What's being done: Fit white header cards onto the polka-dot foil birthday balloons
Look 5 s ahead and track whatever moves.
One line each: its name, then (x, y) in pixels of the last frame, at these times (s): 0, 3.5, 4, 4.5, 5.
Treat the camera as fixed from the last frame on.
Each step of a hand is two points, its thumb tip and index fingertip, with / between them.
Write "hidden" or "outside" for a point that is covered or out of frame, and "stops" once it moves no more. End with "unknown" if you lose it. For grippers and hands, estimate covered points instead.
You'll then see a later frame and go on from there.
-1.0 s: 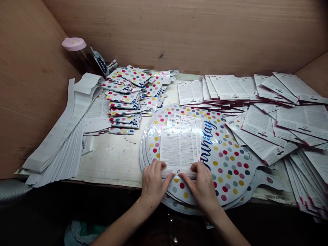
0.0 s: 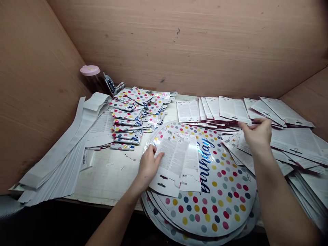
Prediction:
white printed card sleeve: (169, 164) (111, 152) (130, 159) (167, 169) (179, 174)
left hand: (164, 153)/(159, 152) (81, 146)/(104, 131) (105, 154)/(134, 135) (158, 158)/(170, 152) (178, 181)/(183, 173)

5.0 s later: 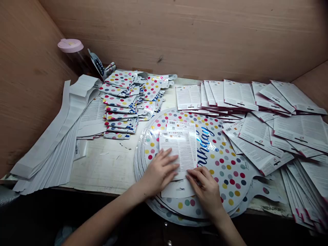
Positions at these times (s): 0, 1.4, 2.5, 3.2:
white printed card sleeve: (176, 163) (177, 162) (178, 164) (204, 118)
white printed card sleeve: (187, 131) (187, 131) (187, 131) (184, 151)
left hand: (174, 170)/(180, 163) (178, 201)/(182, 168) (169, 191)/(169, 190) (182, 150)/(173, 143)
right hand: (191, 175)/(187, 171) (189, 178)/(187, 179) (188, 195)/(186, 194) (222, 136)/(227, 130)

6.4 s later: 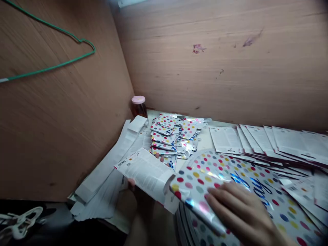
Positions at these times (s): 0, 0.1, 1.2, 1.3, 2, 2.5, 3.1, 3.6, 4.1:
white printed card sleeve: (147, 175) (150, 177) (210, 204) (211, 203) (208, 202) (232, 227) (228, 219) (227, 220) (225, 216)
folded polka-dot foil balloon: (200, 194) (207, 217) outside outside outside hidden hidden hidden hidden
left hand: (132, 181)/(149, 155) (134, 182)/(151, 156) (192, 181)/(227, 190) (192, 180)/(228, 191) (192, 183)/(215, 180) (224, 206)/(242, 207) (223, 222)/(239, 211) (228, 236)/(237, 225) (228, 237)/(238, 226)
right hand: (219, 203)/(205, 197) (235, 234)/(214, 218) outside outside outside unknown

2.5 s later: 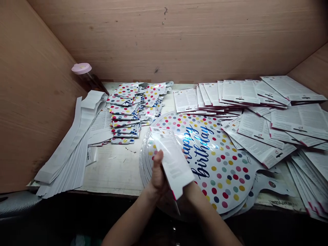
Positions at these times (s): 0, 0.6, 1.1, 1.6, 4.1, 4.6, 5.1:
stack of white and pink card sleeves: (100, 128) (100, 128) (100, 128) (100, 128) (100, 128) (101, 127) (89, 113)
left hand: (161, 149)/(181, 147) (173, 162)/(183, 152) (177, 170)/(184, 161) (177, 170)/(185, 162) (101, 149)/(102, 132) (97, 145)/(106, 131) (85, 127)/(85, 123)

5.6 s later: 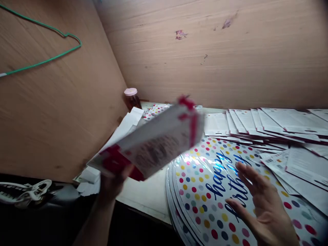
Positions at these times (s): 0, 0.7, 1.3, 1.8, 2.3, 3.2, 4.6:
stack of white and pink card sleeves: (153, 147) (223, 210) (242, 224) (242, 223) (238, 244) (224, 218) (243, 241)
right hand: (231, 198)/(244, 170) (283, 241)/(266, 222) outside/(281, 232) (318, 244)/(280, 227) outside/(280, 228) (263, 240)/(256, 227) outside

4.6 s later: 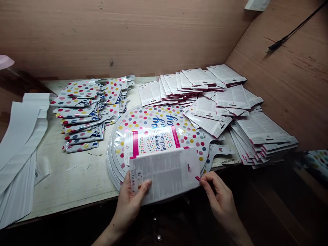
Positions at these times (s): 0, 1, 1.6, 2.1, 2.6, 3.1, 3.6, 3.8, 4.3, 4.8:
stack of white and pink card sleeves: (164, 175) (156, 178) (149, 173) (134, 155) (137, 159) (141, 163) (134, 143) (135, 143) (133, 148) (131, 146)
left hand: (148, 179)/(140, 165) (133, 177)/(128, 168) (133, 180)/(127, 172) (114, 159)/(111, 149) (114, 160)/(110, 151) (117, 160)/(114, 151) (108, 136)/(107, 125) (110, 139)/(111, 128) (107, 140)/(108, 131) (107, 142)/(108, 132)
right hand: (205, 183)/(203, 187) (186, 177)/(179, 170) (184, 162)/(184, 167) (205, 176)/(204, 179) (165, 157)/(160, 150) (182, 159)/(178, 159) (169, 146)/(162, 135) (171, 140)/(163, 138) (168, 150)/(161, 146) (171, 146)/(171, 152)

